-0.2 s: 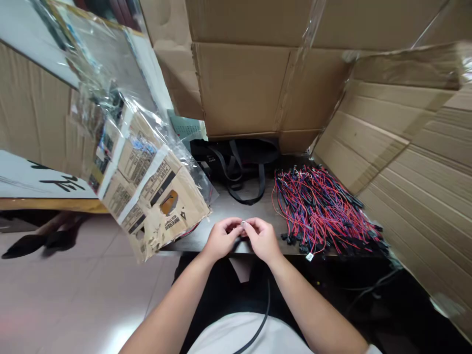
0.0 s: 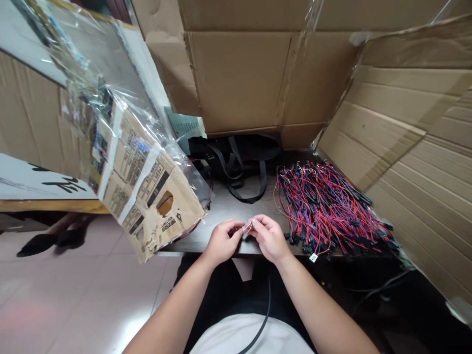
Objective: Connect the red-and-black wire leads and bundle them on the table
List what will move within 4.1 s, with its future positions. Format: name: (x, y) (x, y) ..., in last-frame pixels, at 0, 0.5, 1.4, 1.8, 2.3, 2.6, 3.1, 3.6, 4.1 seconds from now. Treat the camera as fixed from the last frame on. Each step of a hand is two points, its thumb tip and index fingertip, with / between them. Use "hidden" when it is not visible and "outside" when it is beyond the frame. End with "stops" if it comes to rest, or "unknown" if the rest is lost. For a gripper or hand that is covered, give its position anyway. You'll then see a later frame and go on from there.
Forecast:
white rubber band: (247, 229) (248, 230) (241, 244) (239, 232) (249, 222) (247, 217) (250, 218) (242, 217) (244, 220)
left hand: (244, 230)/(248, 227) (235, 232)/(234, 232) (245, 251)/(251, 248) (250, 239)/(254, 212) (252, 227)/(260, 208) (250, 225)/(256, 207) (252, 222)/(251, 201) (247, 224)/(247, 199) (250, 230)/(253, 205)
right hand: (252, 220)/(251, 224) (258, 221)/(261, 225) (256, 228)/(259, 225) (255, 219)/(253, 219) (253, 223)/(251, 221) (251, 225)/(253, 229) (263, 219)/(265, 229) (251, 223)/(245, 219) (250, 250)/(251, 235)

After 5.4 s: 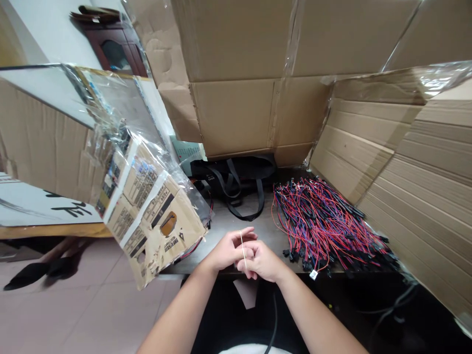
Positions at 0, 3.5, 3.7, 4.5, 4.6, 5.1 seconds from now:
white rubber band: (243, 251) (268, 249) (268, 249) (262, 243) (262, 241) (266, 239)
white rubber band: hidden hidden (202, 212) (252, 233) (254, 234) (249, 233)
right hand: (233, 265)/(238, 264) (264, 236)/(255, 251) (264, 235)/(254, 251) (258, 230)/(251, 231) (256, 230)/(253, 231) (261, 226)/(257, 233)

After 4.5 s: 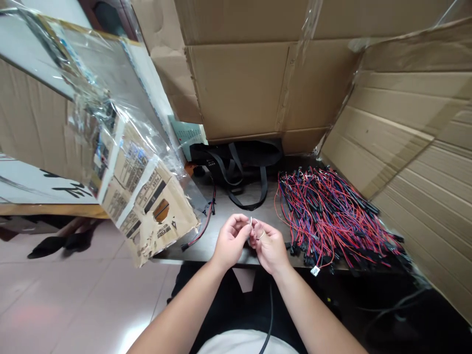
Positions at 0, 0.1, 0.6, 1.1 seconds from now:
left hand: (254, 225)/(247, 223) (256, 229)/(250, 225) (243, 217)/(237, 216) (233, 214)/(236, 214)

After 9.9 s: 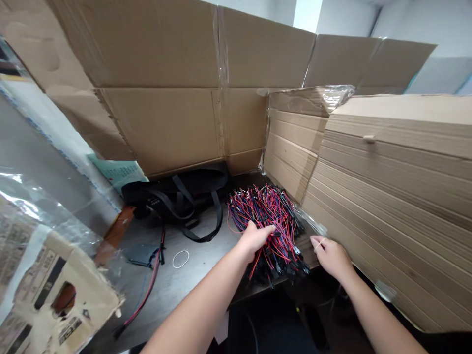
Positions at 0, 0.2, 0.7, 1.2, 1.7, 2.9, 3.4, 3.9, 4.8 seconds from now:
white rubber band: (321, 243) (321, 243) (317, 244) (319, 244) (319, 244) (320, 242) (307, 220) (226, 202) hidden
bundle of red-and-black wire leads: hidden hidden hidden (233, 238) (229, 238) (230, 243) (228, 242) (230, 249) (222, 247)
left hand: (276, 226)/(263, 222) (269, 234)/(261, 228) (225, 210)/(230, 210) (229, 195)/(225, 196) (223, 189)/(225, 193) (224, 201)/(225, 204) (208, 196)/(208, 198) (214, 197)/(212, 201) (217, 192)/(220, 194)
right hand: (314, 240)/(309, 239) (314, 241)/(310, 240) (314, 241)/(310, 240) (314, 240)/(311, 240) (314, 240)/(313, 240) (314, 241)/(309, 242) (291, 216)/(290, 217) (217, 208)/(218, 210) (215, 193)/(220, 194)

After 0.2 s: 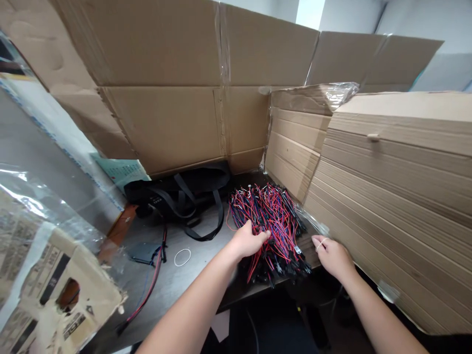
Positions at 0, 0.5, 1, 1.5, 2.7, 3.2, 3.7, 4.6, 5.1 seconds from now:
white rubber band: (322, 243) (318, 244) (320, 243) (321, 243) (321, 241) (308, 219) (227, 201) hidden hidden
bundle of red-and-black wire leads: hidden hidden (234, 236) (230, 237) (231, 241) (229, 241) (231, 248) (223, 246) (223, 245)
left hand: (270, 233)/(262, 227) (226, 209)/(231, 209) (230, 194)/(226, 195) (224, 188)/(226, 192) (225, 200)/(226, 203) (209, 195)/(209, 196) (215, 196)/(213, 199) (218, 191)/(221, 193) (217, 191)/(220, 198)
right hand: (315, 240)/(311, 239) (315, 241)/(312, 239) (315, 240)/(312, 240) (315, 239)/(314, 240) (315, 240)/(310, 241) (292, 216)/(291, 216) (218, 207)/(219, 209) (216, 191)/(221, 193) (211, 192)/(215, 197)

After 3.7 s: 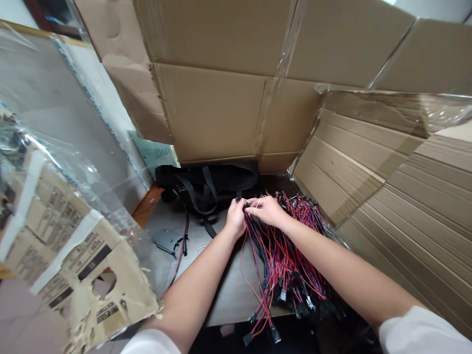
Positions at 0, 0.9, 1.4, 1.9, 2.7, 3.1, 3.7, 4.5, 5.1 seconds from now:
bundle of red-and-black wire leads: (257, 258) (252, 257) (253, 257) (246, 261) (231, 273) (225, 277) (234, 284) (224, 287) (204, 310)
left hand: (245, 197)/(242, 200) (253, 195)/(255, 197) (253, 195)/(253, 203) (261, 211)/(248, 214) (221, 207)/(217, 224) (204, 205)/(202, 228) (219, 209)/(214, 232) (220, 214)/(212, 230) (210, 229)/(204, 243)
right hand: (247, 210)/(247, 212) (252, 196)/(255, 197) (246, 196)/(248, 200) (250, 216)/(248, 217) (231, 214)/(228, 216) (215, 236)/(213, 238) (253, 257)/(251, 262) (260, 264)/(256, 273) (252, 238)/(251, 243)

